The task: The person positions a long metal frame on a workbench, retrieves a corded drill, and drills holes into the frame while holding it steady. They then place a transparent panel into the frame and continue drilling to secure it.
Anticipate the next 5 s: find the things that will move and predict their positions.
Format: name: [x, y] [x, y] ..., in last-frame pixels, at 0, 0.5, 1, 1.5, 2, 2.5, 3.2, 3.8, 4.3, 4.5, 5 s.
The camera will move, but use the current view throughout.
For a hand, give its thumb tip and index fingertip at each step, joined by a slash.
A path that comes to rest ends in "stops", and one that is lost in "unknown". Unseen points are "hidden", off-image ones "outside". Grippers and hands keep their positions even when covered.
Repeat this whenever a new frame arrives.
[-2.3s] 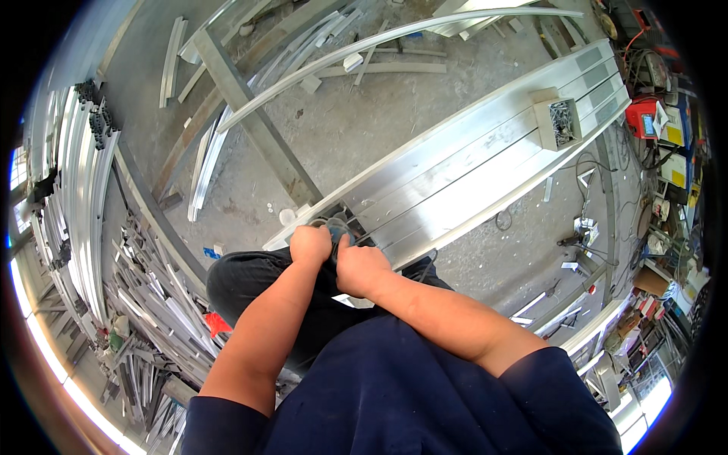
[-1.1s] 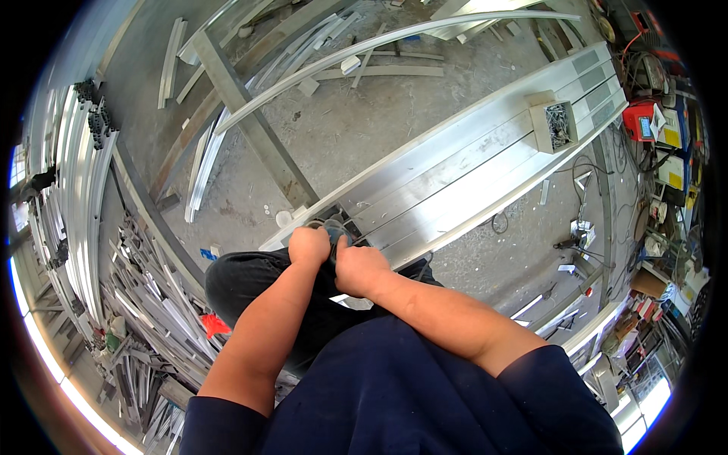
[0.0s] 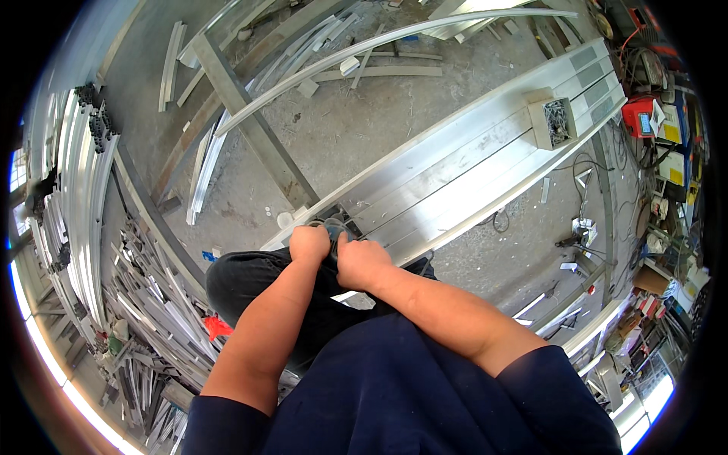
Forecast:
teal corded electric drill: [334, 235] [334, 237] [324, 236] [311, 235] [322, 239] [411, 245] [514, 247] [510, 245] [503, 266] [491, 284] [469, 336]
left hand: [321, 228]/[315, 237] [322, 230]/[315, 238] [310, 218]/[309, 218] [299, 214]/[299, 216] [307, 217]/[304, 217] [246, 256]/[246, 256] [240, 319]/[251, 313] [268, 394]/[277, 386] [328, 351]/[327, 347] [359, 338]/[357, 331] [428, 341]/[424, 332]
right hand: [348, 270]/[349, 235] [353, 268]/[351, 242] [344, 262]/[346, 249] [336, 270]/[335, 255] [338, 260]/[341, 247] [423, 271]/[417, 247] [523, 269]/[522, 259] [520, 266]/[516, 256] [511, 285]/[510, 274] [498, 304]/[498, 293] [476, 361]/[476, 351]

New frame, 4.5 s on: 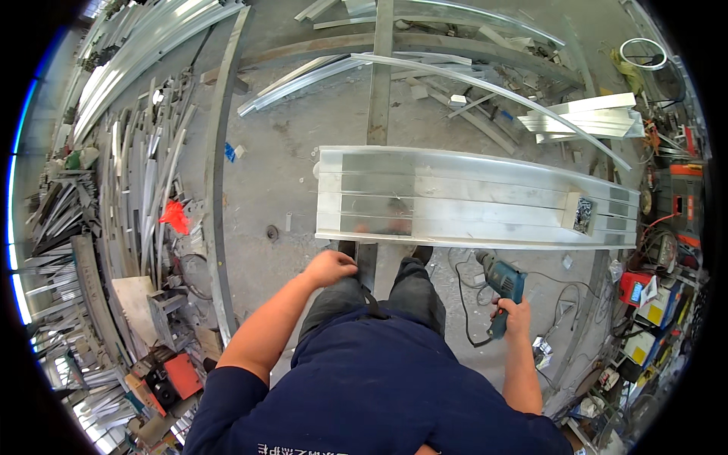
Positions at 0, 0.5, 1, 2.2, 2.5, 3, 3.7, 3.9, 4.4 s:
teal corded electric drill: [504, 281] [473, 313] [486, 301] [561, 326] [553, 297] [532, 189] [333, 235] [344, 234] [348, 237]
left hand: [356, 272]/[353, 268] [401, 330]/[397, 322] [406, 326]/[412, 323] [280, 221]/[287, 222] [289, 235]/[296, 236] [280, 236]/[286, 238] [326, 213]/[342, 216] [341, 215]/[353, 220] [348, 221]/[358, 224]
right hand: [503, 302]/[503, 296] [472, 341]/[469, 337] [484, 325]/[482, 322] [562, 341]/[555, 350] [556, 312]/[549, 321] [540, 221]/[538, 224] [346, 227]/[327, 220] [350, 224]/[334, 219] [352, 226]/[336, 221]

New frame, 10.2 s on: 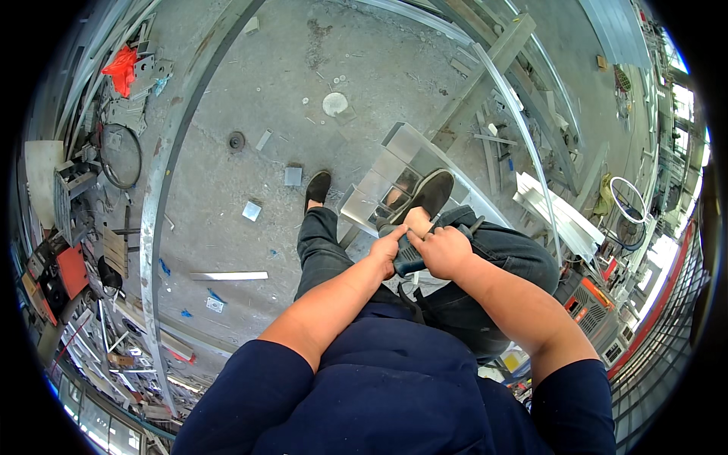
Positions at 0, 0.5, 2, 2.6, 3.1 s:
teal corded electric drill: [408, 255] [410, 255] [424, 238] stops
left hand: [406, 223]/[409, 233] [405, 223]/[410, 231] [421, 206]/[422, 216] stops
right hand: [429, 253]/[414, 234] [430, 252]/[414, 233] [449, 235]/[432, 210] stops

